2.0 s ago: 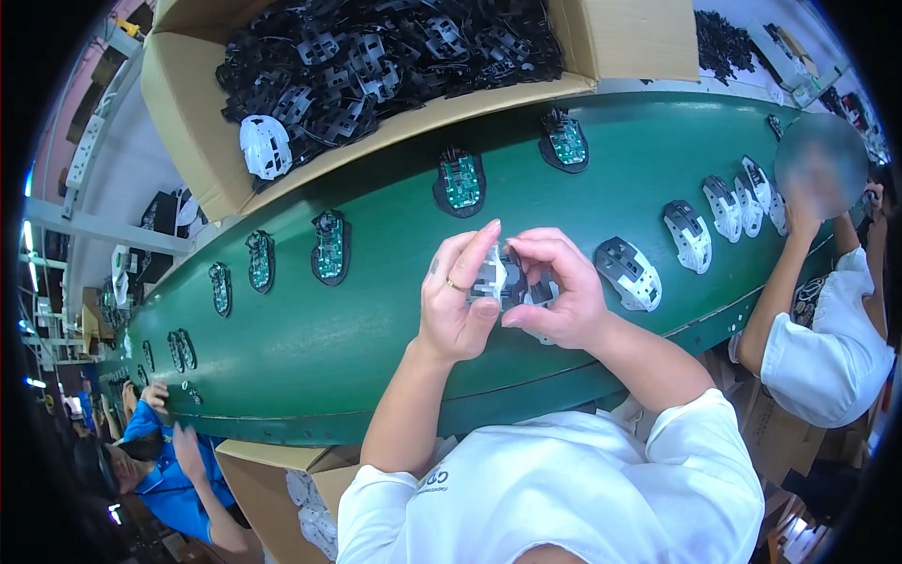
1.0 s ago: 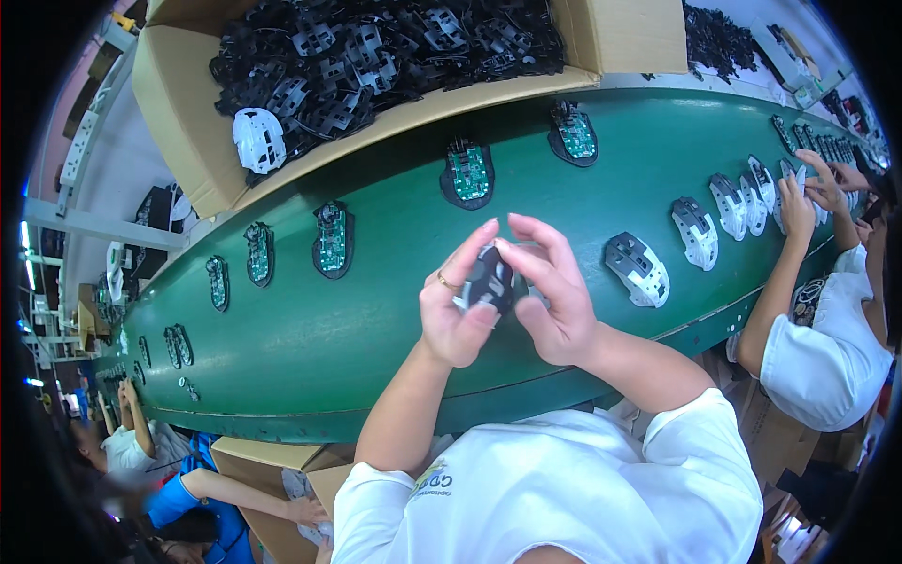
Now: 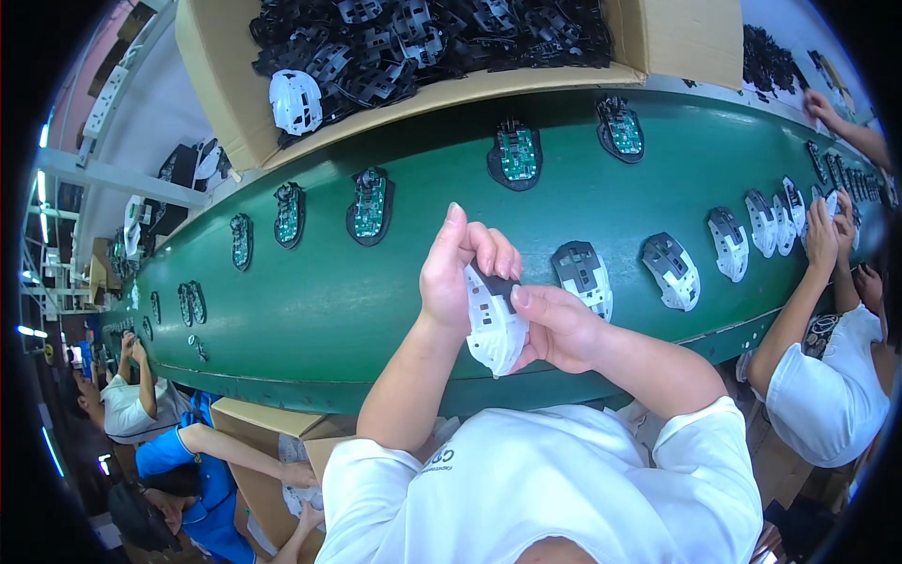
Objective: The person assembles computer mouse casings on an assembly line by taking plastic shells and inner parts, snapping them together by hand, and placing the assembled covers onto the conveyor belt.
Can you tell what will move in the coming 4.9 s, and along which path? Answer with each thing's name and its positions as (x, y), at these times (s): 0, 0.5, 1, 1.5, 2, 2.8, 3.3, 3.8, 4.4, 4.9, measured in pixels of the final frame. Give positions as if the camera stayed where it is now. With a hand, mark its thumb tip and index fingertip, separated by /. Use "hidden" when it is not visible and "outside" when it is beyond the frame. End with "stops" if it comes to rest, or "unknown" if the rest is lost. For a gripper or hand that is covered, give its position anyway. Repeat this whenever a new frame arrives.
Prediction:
white mouse shell with black button plate: (495, 319) (484, 324) (523, 302) (525, 339) (513, 334) (510, 295) stops
white mouse shell: hidden hidden hidden (293, 361) (293, 361) (293, 361) (314, 350) (448, 195) (492, 245) (478, 253)
black button plate: hidden hidden hidden hidden hidden hidden hidden (547, 179) (509, 242) (495, 255)
left hand: (446, 208)/(479, 268) (439, 229)/(464, 297) (508, 350)/(522, 262) (493, 355)/(524, 305) (475, 348)/(508, 305) (347, 327)/(326, 303) (324, 367)/(289, 348) (425, 201)/(420, 162) (499, 272)/(476, 230) (492, 268)/(478, 253)
right hand: (520, 282)/(483, 310) (495, 311)/(478, 306) (498, 332)/(528, 293) (500, 332)/(533, 313) (492, 324)/(514, 303) (472, 152)/(464, 110) (444, 11)/(446, 10) (548, 189)/(560, 130) (527, 252)/(527, 208) (496, 276)/(509, 247)

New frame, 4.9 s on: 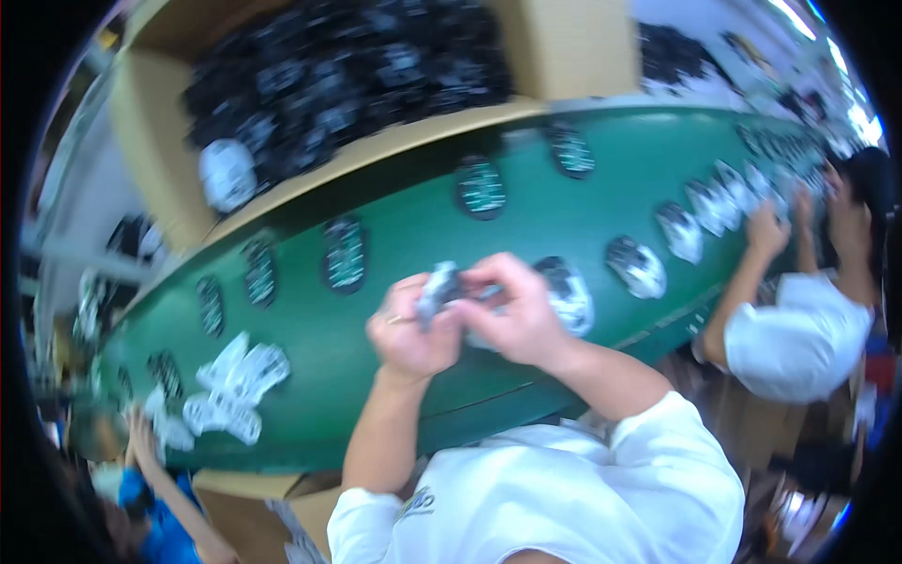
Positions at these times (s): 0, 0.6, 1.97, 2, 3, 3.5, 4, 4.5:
white mouse shell: (437, 292) (426, 311) (445, 321) (443, 322) (424, 399) (416, 359) (408, 366) (407, 364)
black button plate: (455, 289) (445, 310) (462, 309) (460, 310) (429, 367) (430, 384) (444, 392) (401, 324)
left hand: (455, 301)/(438, 290) (460, 339)/(423, 305) (480, 332)/(441, 309) (477, 328)/(440, 308) (417, 334)/(413, 364) (267, 394)/(364, 328) (364, 424)/(362, 381) (299, 375)/(256, 343)
right hand: (459, 309)/(466, 280) (449, 332)/(459, 290) (456, 323)/(470, 294) (455, 321)/(468, 288) (434, 367)/(411, 365) (416, 393)/(421, 360) (415, 386)/(413, 367) (407, 357)/(393, 302)

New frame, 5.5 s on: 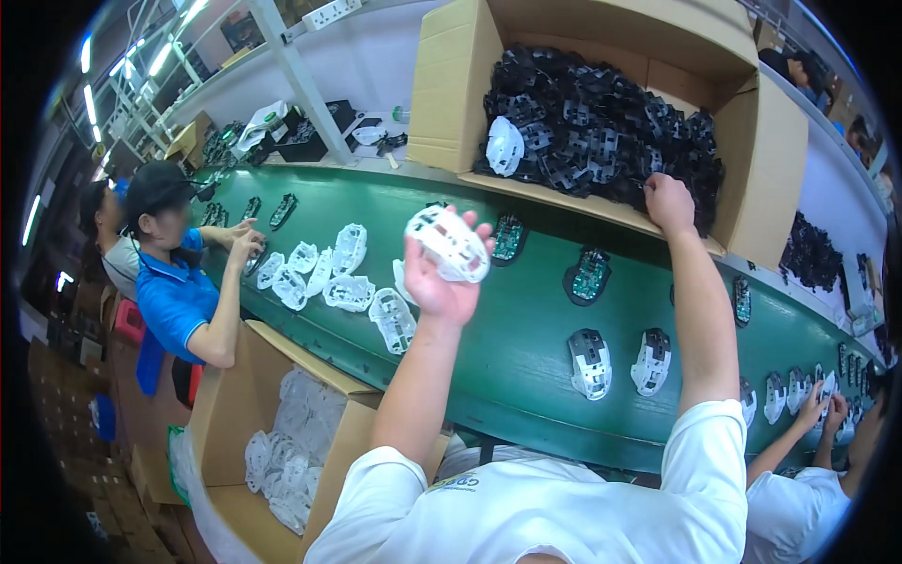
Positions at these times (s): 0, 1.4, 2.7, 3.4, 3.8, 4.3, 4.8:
white mouse shell: (448, 244) (595, 338) (557, 356) (540, 370) (542, 366) (531, 372) (525, 374)
black button plate: hidden (600, 355) (552, 331) (540, 349) (545, 349) (533, 355) (530, 356)
left hand: (406, 236)/(447, 209) (603, 385)/(619, 305) (562, 285)/(582, 295) (542, 277)/(540, 318) (545, 282)/(546, 331) (530, 263)/(531, 327) (534, 264)/(528, 327)
right hand: (651, 185)/(654, 183) (622, 347)/(623, 321) (590, 338)/(559, 356) (600, 332)/(540, 355) (568, 348)/(533, 358) (558, 344)/(526, 360) (553, 342)/(522, 361)

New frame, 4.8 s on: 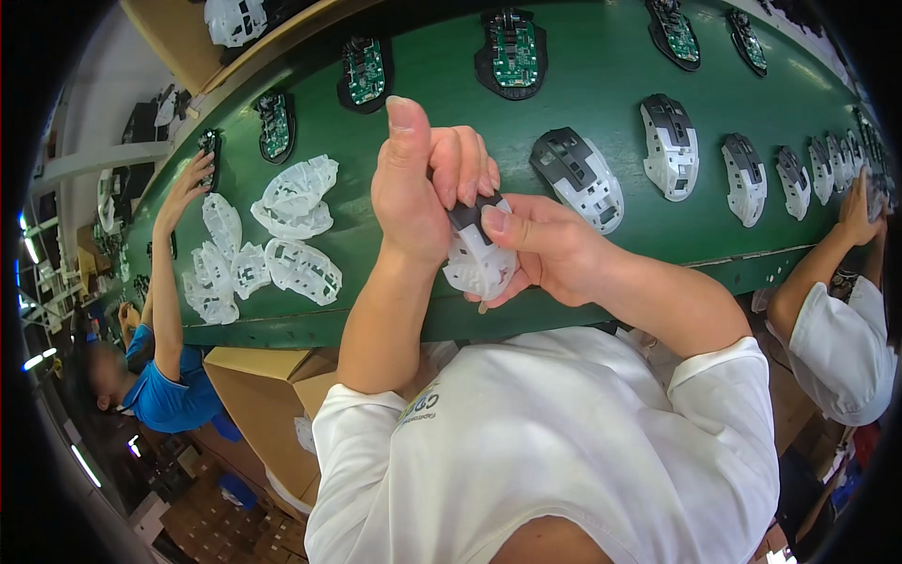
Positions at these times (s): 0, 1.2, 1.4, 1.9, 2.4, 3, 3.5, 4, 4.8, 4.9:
white mouse shell: (479, 257) (637, 140) (634, 139) (476, 204) (498, 287) (449, 184) (510, 195) stops
black button plate: (476, 216) hidden hidden (492, 206) (487, 330) (405, 174) (482, 156) stops
white mouse shell: (300, 185) (300, 185) (300, 185) (300, 185) (300, 185) (300, 185) (304, 186) (211, 203) (438, 128) (450, 138)
black button plate: hidden hidden hidden hidden hidden hidden hidden outside (500, 115) (495, 115)
left hand: (376, 100)/(434, 199) (501, 206)/(520, 201) (501, 206)/(515, 206) (453, 255)/(483, 164) (449, 325)/(485, 262) (305, 204)/(285, 145) (350, 200)/(316, 168) (214, 201)/(202, 184) (477, 171)/(447, 112) (488, 167)/(455, 132)
right hand: (491, 199)/(465, 239) (702, 134)/(604, 138) (702, 137)/(600, 143) (517, 263)/(518, 173) (481, 295)/(517, 242) (456, 217)/(469, 135) outside outside (503, 104)/(510, 68) (497, 106)/(494, 76)

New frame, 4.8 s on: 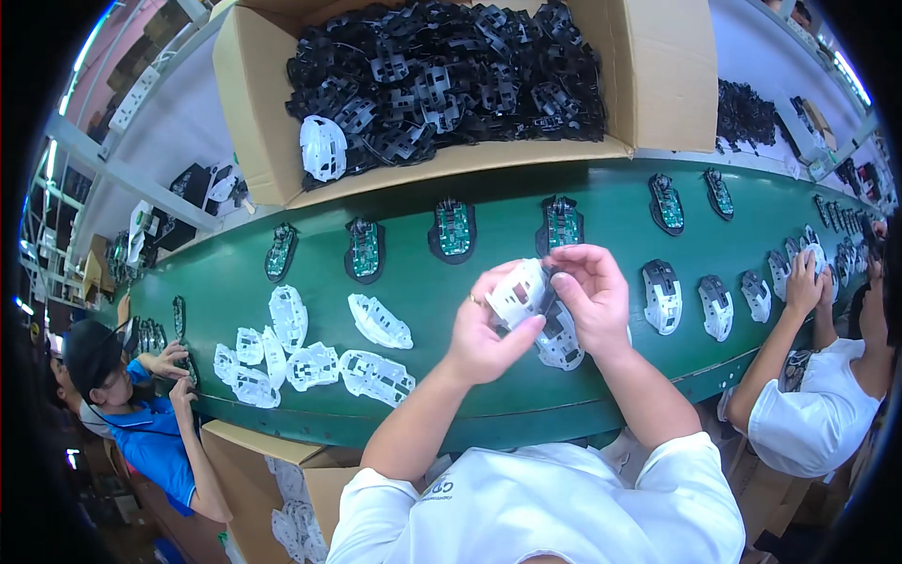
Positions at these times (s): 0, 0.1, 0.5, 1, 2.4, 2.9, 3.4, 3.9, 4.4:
white mouse shell: (517, 293) (522, 300) (506, 288) (504, 286) (512, 315) (503, 345) (461, 377) (459, 377) (472, 342)
black button plate: (551, 285) (546, 284) (546, 277) (522, 288) (513, 330) (499, 359) (468, 351) (464, 349) (479, 364)
left hand: (536, 323)/(523, 283) (541, 320)/(528, 297) (533, 308)/(510, 274) (509, 314)/(501, 262) (500, 341)/(506, 316) (523, 371)/(518, 320) (448, 324)/(462, 357) (406, 298)/(443, 349) (389, 394)/(471, 297)
right hand: (555, 278)/(559, 252) (550, 279)/(546, 255) (536, 312)/(550, 256) (515, 328)/(529, 274) (488, 353)/(516, 297) (493, 383)/(500, 328) (485, 354)/(453, 354) (477, 340)/(446, 360) (482, 385)/(485, 334)

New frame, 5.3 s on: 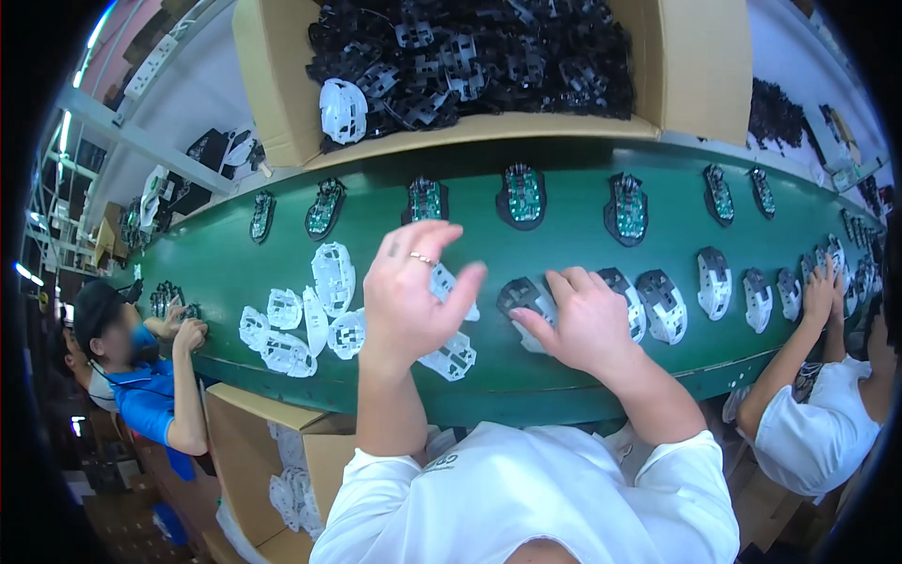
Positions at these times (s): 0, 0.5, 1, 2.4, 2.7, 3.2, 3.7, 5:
white mouse shell: (451, 289) (453, 298) (405, 262) (467, 277) (479, 296) (476, 304) (516, 263) (431, 374)
black button plate: hidden hidden hidden (524, 299) (513, 330) (503, 337) (506, 287) (441, 349)
left hand: (470, 274)/(452, 240) (472, 312)/(456, 268) (393, 251)/(401, 245) (437, 259)/(468, 221) (473, 264)/(503, 242) (486, 273)/(510, 256) (487, 304)/(489, 267) (384, 301)/(426, 339)
right hand: (525, 311)/(556, 280) (523, 85)/(512, 53) (506, 101)/(512, 92) (539, 308)/(532, 274) (523, 351)/(505, 331) (516, 341)/(497, 311) (531, 305)/(558, 233) (458, 349)/(436, 362)

